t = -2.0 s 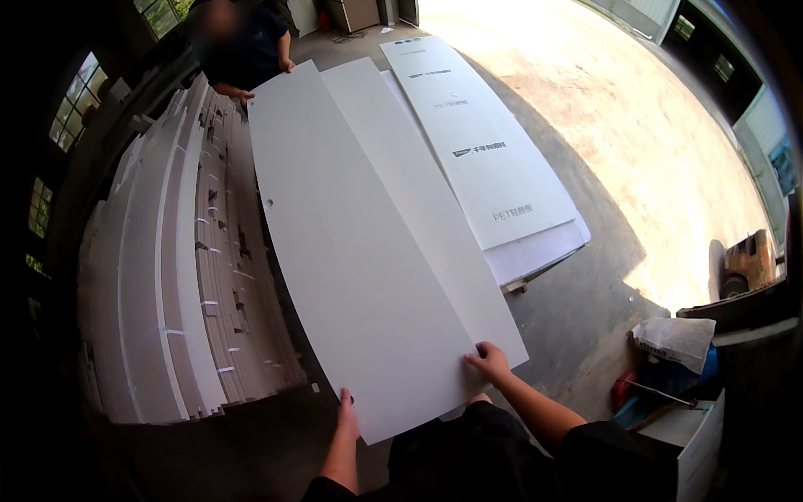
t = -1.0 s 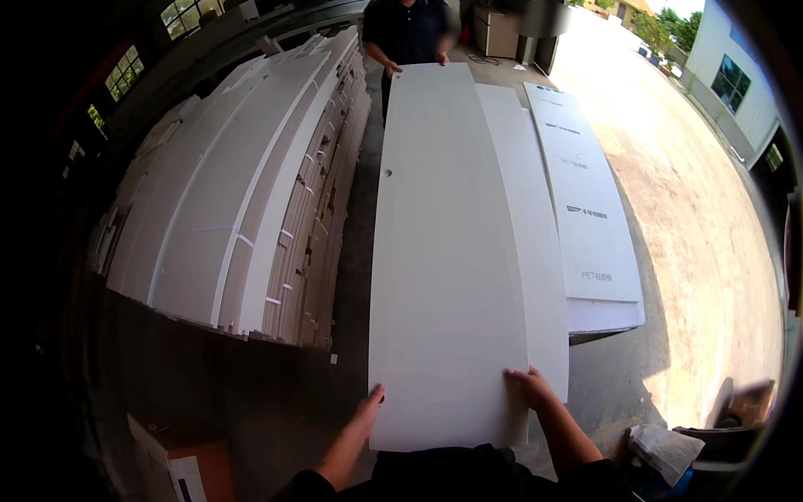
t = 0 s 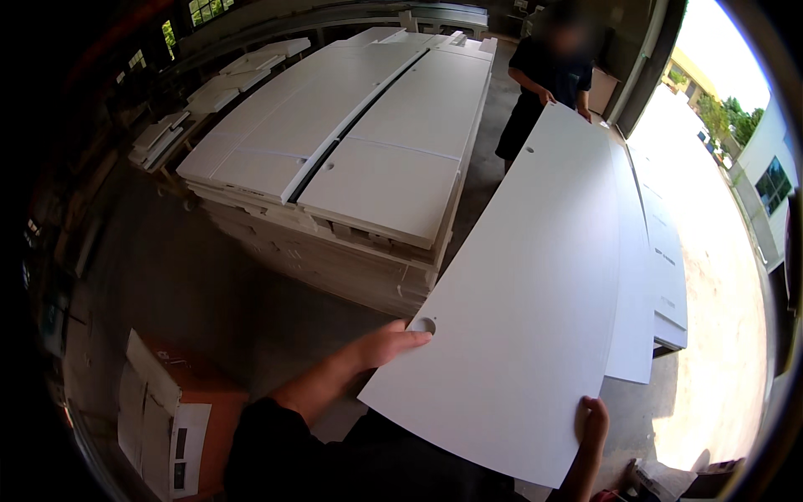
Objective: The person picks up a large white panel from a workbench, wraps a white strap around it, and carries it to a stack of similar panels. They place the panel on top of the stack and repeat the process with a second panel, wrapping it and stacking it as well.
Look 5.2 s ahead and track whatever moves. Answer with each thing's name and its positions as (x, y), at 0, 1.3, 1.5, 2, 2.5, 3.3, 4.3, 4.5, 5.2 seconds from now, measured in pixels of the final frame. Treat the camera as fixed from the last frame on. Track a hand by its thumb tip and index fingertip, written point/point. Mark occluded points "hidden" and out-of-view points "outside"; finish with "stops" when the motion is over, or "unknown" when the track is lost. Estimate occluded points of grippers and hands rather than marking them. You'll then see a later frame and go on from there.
long white panel with hinge holes: (533, 251) (206, 199) (179, 209) (138, 282) (128, 302) (110, 345) (107, 358) (107, 362) (102, 357)
left hand: (428, 336)/(439, 339) (167, 213)/(178, 224) (161, 218)/(169, 227) (144, 236)/(151, 243) (142, 239)/(144, 248) (119, 282)/(123, 286) (104, 304)/(109, 305) stops
right hand: (590, 399)/(581, 396) (156, 326)/(172, 329) (136, 312)/(149, 315) (117, 303)/(125, 311) (118, 297)/(123, 300) (99, 326)/(105, 330) (99, 350)/(105, 355) (98, 355)/(102, 358) (94, 348)/(100, 355)

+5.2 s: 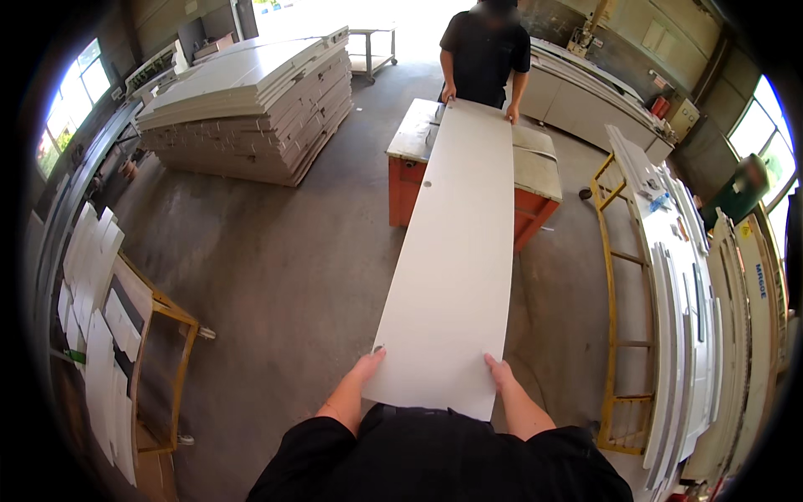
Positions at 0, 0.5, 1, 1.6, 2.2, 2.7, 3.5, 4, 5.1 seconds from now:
long white panel with hinge holes: (462, 226) (449, 235) (447, 240) (447, 236) (444, 232) (447, 236) (452, 236) (446, 239) (445, 238)
left hand: (385, 348)/(384, 358) (371, 366)/(371, 375) (365, 365)/(370, 374) (363, 365)/(372, 375) (369, 357)/(373, 369) (365, 353)/(373, 364) (376, 360)/(378, 369) (363, 362)/(366, 369) (370, 362)/(371, 369)
right hand: (487, 356)/(490, 362) (475, 367)/(479, 371) (470, 368)/(470, 372) (467, 368)/(465, 373) (473, 364)/(476, 370) (475, 379)/(468, 381) (475, 387)/(467, 390) stops

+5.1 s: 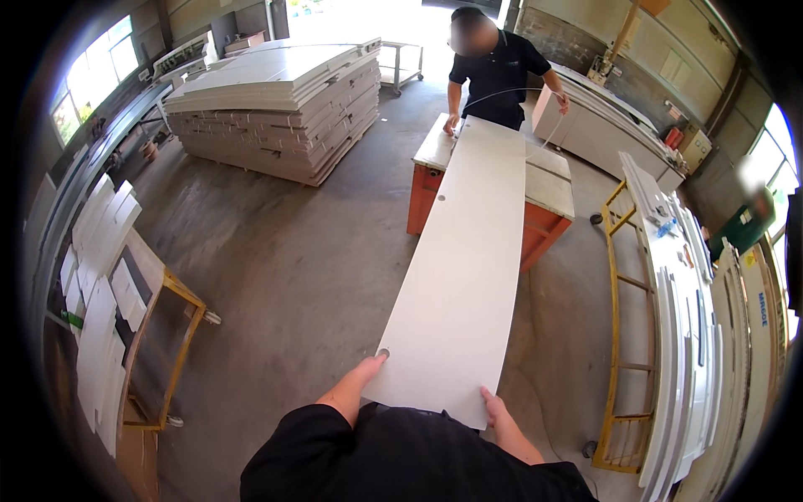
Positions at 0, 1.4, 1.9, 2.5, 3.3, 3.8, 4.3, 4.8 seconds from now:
left hand: (384, 356)/(383, 364) (384, 357)/(382, 363) (382, 356)/(381, 365) (387, 355)/(387, 365) (376, 374)/(384, 384) (387, 375)/(387, 384) (381, 367)/(383, 380) (382, 365)/(384, 378)

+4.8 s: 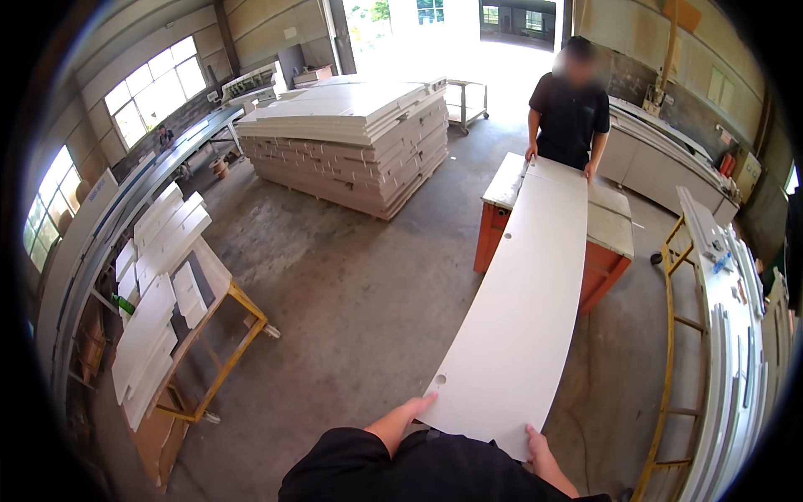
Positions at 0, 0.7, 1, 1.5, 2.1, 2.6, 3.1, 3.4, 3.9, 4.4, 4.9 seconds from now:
long white panel with hinge holes: (533, 279) (531, 275) (539, 274) (549, 260) (552, 225) (558, 201) (560, 188) (557, 177) stops
white plastic strap: hidden (610, 211) (610, 211) (610, 211) (610, 211) (610, 211) (610, 211) (610, 211) (610, 211) (610, 211) (601, 229)
left hand: (437, 393)/(436, 406) (431, 394)/(429, 406) (433, 388)/(430, 401) (452, 376)/(450, 390) (487, 320)/(485, 335) (501, 276)/(499, 292) (506, 241)/(501, 256) (507, 237)/(492, 245) (511, 230)/(512, 242) (504, 239)/(498, 251) (507, 243)/(498, 251)
right hand: (527, 426)/(523, 429) (526, 427)/(522, 432) (532, 423)/(526, 431) (544, 411)/(536, 417) (570, 351)/(561, 357) (575, 310)/(567, 318) (573, 274)/(579, 285) (578, 252)/(585, 258) (579, 248)/(583, 250) (580, 240)/(583, 245) (624, 236)/(626, 242)

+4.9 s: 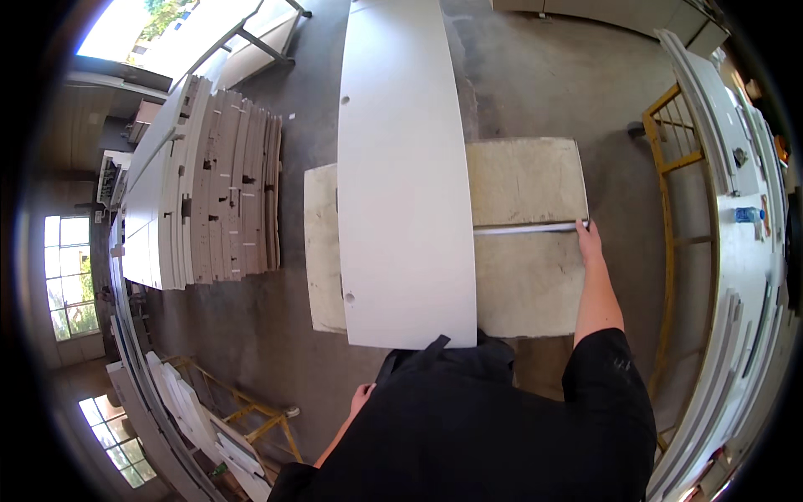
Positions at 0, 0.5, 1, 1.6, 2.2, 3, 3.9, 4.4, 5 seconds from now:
white plastic strap: (529, 228) (547, 230) (485, 181) (332, 259) (366, 230) (408, 241) (406, 232) stops
left hand: (373, 385)/(372, 387) (376, 371)/(376, 369) (361, 304)/(362, 288) (276, 265)/(273, 254) (314, 230)/(319, 223) (359, 239)/(362, 229) (366, 316)/(364, 319) (363, 312)/(361, 314) (364, 312)/(361, 312)
right hand: (579, 220)/(585, 215) (623, 230)/(630, 229) (472, 229)/(466, 199) (443, 239)/(418, 208) (464, 215)/(449, 181) (462, 232)/(450, 209) (491, 293)/(502, 280) (480, 320)/(491, 317) (474, 322)/(488, 315)

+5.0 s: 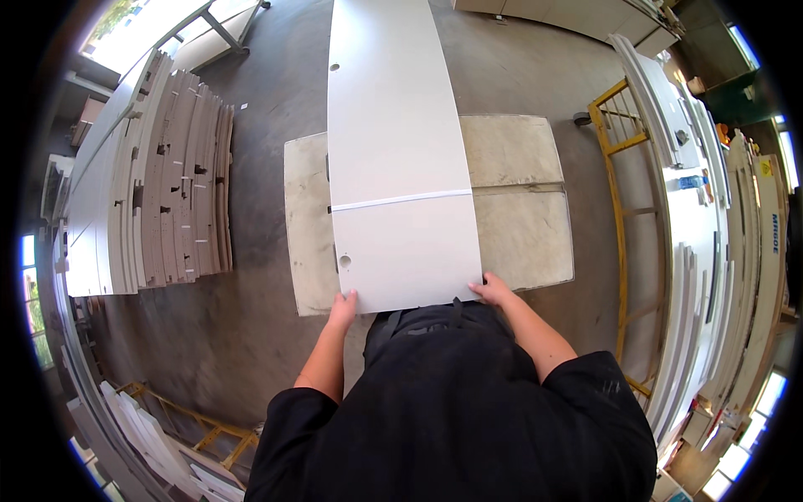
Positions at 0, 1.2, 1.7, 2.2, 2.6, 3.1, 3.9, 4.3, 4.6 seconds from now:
long white panel with hinge holes: (397, 136) (398, 136) (396, 131) (402, 108) (402, 101) (404, 125) (358, 181) (280, 210) (223, 214)
white plastic strap: (401, 198) (401, 198) (401, 198) (407, 195) (417, 202) (434, 228) (396, 301) (322, 313) (265, 314)
left hand: (353, 290)/(346, 293) (355, 291)/(347, 296) (356, 287)/(351, 294) (365, 283)/(373, 291) (376, 297)/(387, 305) (392, 337)/(399, 335) (374, 399)/(380, 390) (326, 419)/(326, 407) (287, 425)/(286, 411)
right hand: (468, 285)/(478, 280) (472, 279)/(479, 281) (471, 272)/(482, 275) (483, 268)/(488, 278) (499, 276)/(494, 284) (521, 294)/(509, 298) (499, 354)/(491, 355) (451, 365)/(446, 363) (408, 370)/(404, 363)

